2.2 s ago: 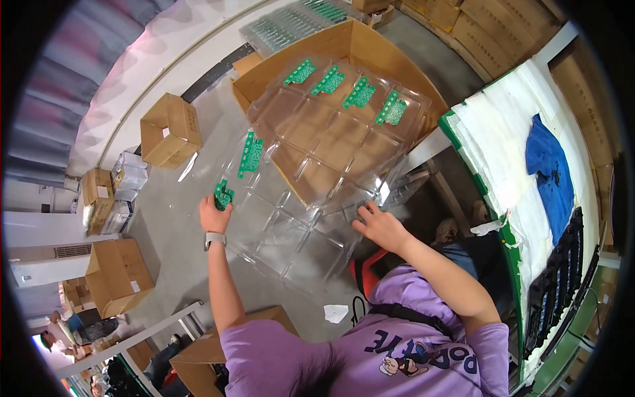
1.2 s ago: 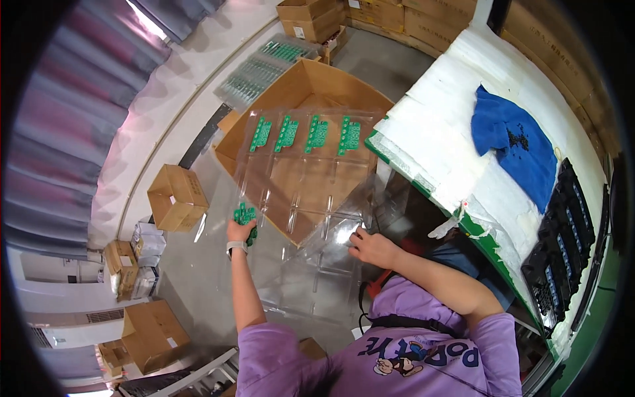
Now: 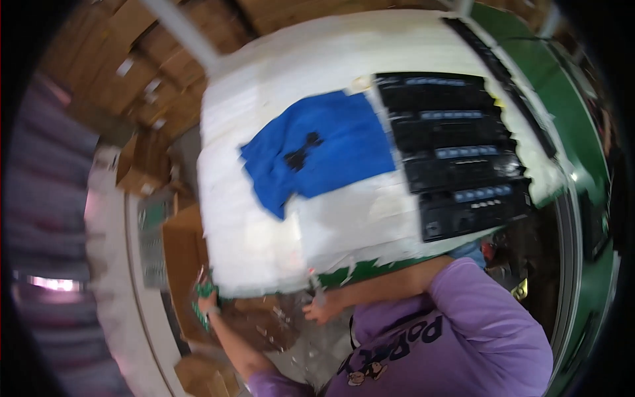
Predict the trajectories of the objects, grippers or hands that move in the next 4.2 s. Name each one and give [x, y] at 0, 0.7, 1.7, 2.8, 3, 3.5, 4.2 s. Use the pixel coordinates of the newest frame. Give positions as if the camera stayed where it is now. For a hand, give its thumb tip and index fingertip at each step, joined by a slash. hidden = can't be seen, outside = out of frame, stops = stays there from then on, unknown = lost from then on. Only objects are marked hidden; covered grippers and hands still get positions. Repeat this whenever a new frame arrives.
stack of green circuit boards: [203, 298] [217, 278] [207, 279] hidden hidden [208, 301] [220, 190]
clear plastic tray: [263, 323] [265, 327] [263, 328] [261, 324] [261, 328] [268, 333] [273, 337]
left hand: [216, 286]/[205, 289] [223, 275]/[215, 281] [215, 280]/[203, 286] [223, 254]/[222, 252] [221, 258]/[220, 256] [205, 299]/[205, 297] [226, 194]/[205, 176]

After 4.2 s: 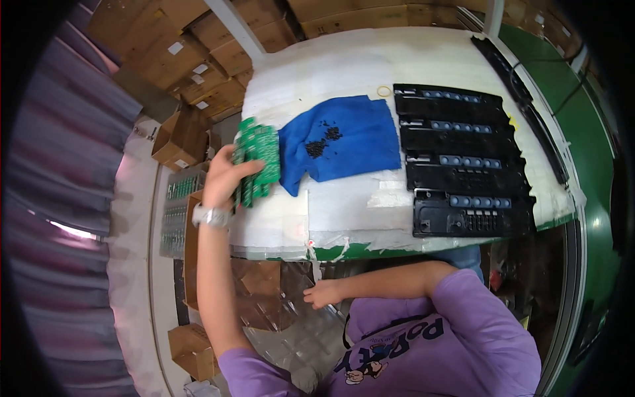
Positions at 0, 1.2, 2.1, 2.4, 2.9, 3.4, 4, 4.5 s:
stack of green circuit boards: [256, 161] [270, 148] stops
green circuit board: hidden [210, 281] [183, 252] [333, 186] [343, 181] stops
clear plastic tray: [273, 313] [272, 306] [269, 292] [260, 296] [268, 311] [246, 302] [204, 360] [288, 390]
left hand: [260, 164]/[246, 148] [210, 288]/[211, 290] [184, 266]/[183, 258] [315, 196]/[312, 178] [260, 288]/[256, 288] [336, 325]/[319, 327] [222, 378]/[232, 385] outside
right hand: [325, 303]/[323, 302] [332, 298]/[330, 297] [332, 297]/[327, 298] [339, 300]/[330, 303] [333, 297]/[325, 299] [320, 313]/[315, 313] [341, 272]/[338, 272] [349, 276]/[342, 275]

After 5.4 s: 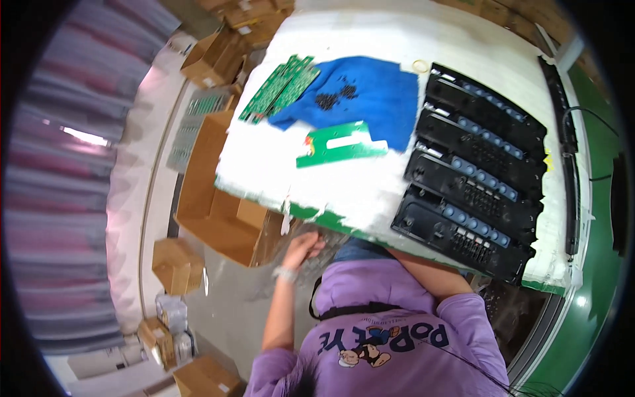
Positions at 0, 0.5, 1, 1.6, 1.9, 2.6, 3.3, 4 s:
green circuit board: [340, 145] [344, 144] [339, 113] [524, 190] [485, 193] [472, 185] [477, 185] [479, 183]
left hand: [315, 235]/[319, 236] [337, 179]/[334, 149] [312, 127]/[313, 114] [488, 184]/[496, 167] [428, 171]/[438, 151] [424, 178]/[435, 159] [436, 202]/[452, 179] [251, 83]/[248, 81]
right hand: [348, 239]/[343, 234] [363, 295]/[358, 284] [410, 316]/[406, 308] [506, 205]/[516, 184] [493, 228]/[500, 208] [477, 221]/[489, 190] [494, 217]/[501, 200] [507, 208]/[513, 189]

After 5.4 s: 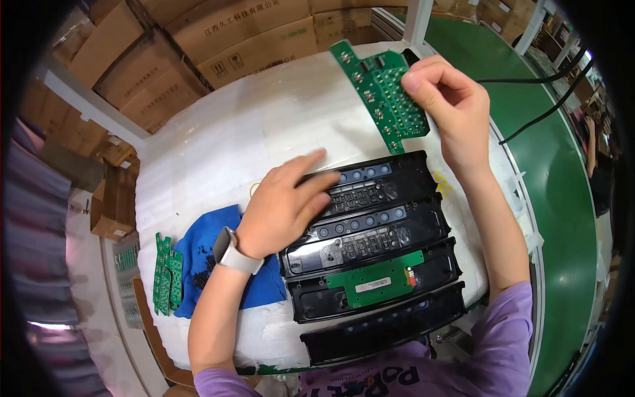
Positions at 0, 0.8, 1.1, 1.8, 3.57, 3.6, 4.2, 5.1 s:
green circuit board: [387, 96] [340, 183] [343, 181] [342, 183] [346, 183] [352, 183] stops
green circuit board: hidden hidden hidden hidden [135, 266] [131, 260] [326, 147] [363, 235]
left hand: [324, 196]/[329, 180] [308, 175]/[308, 162] [306, 183]/[310, 167] [306, 186]/[318, 175] [132, 277]/[129, 274] [126, 274]/[125, 271] [347, 227]/[340, 175] [302, 252]/[302, 229]
right hand: [408, 80]/[404, 82] [353, 196]/[370, 191] [356, 197]/[371, 192] [361, 202]/[370, 191] [356, 182]/[346, 150] [348, 186]/[337, 155] [351, 194]/[344, 167] [394, 249]/[387, 239]

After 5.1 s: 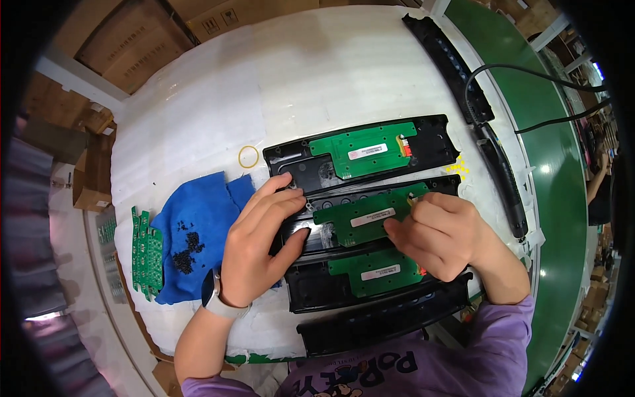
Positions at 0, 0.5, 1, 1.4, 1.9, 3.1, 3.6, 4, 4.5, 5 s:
green circuit board: hidden hidden hidden hidden hidden [407, 298] [392, 332] [384, 316] [384, 314] [391, 311]
left hand: [299, 231]/[301, 204] [298, 231]/[300, 205] [297, 231]/[299, 205] [321, 266]/[332, 229] [255, 246]/[272, 224] [409, 345]/[395, 336] [342, 344]/[332, 318] [339, 342]/[337, 321] [355, 339]/[370, 325] [199, 244]/[189, 228]
right hand: [406, 233]/[400, 223] [406, 223]/[408, 230] [404, 234]/[401, 228] [398, 238]/[395, 221] [397, 231]/[402, 222] [433, 312]/[410, 305] [403, 341]/[404, 339] [391, 330]/[394, 323] [395, 327]/[400, 320] outside

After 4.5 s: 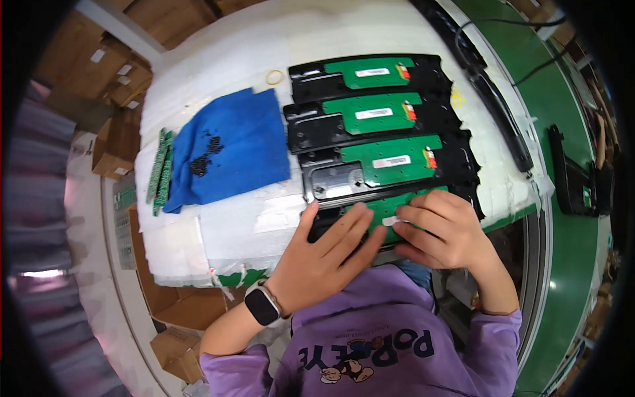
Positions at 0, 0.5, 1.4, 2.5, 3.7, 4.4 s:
black electric screwdriver: hidden hidden [511, 97] outside outside outside
pinch of small black screws: hidden [206, 149] [213, 124] [335, 96] [298, 87] [300, 86]
left hand: [360, 257]/[376, 231] [217, 151]/[211, 136] [204, 119]/[215, 116] [330, 95]/[339, 93] [297, 83]/[301, 78] [297, 83]/[303, 82]
right hand: [404, 244]/[408, 229] outside [504, 102]/[505, 88] outside outside outside

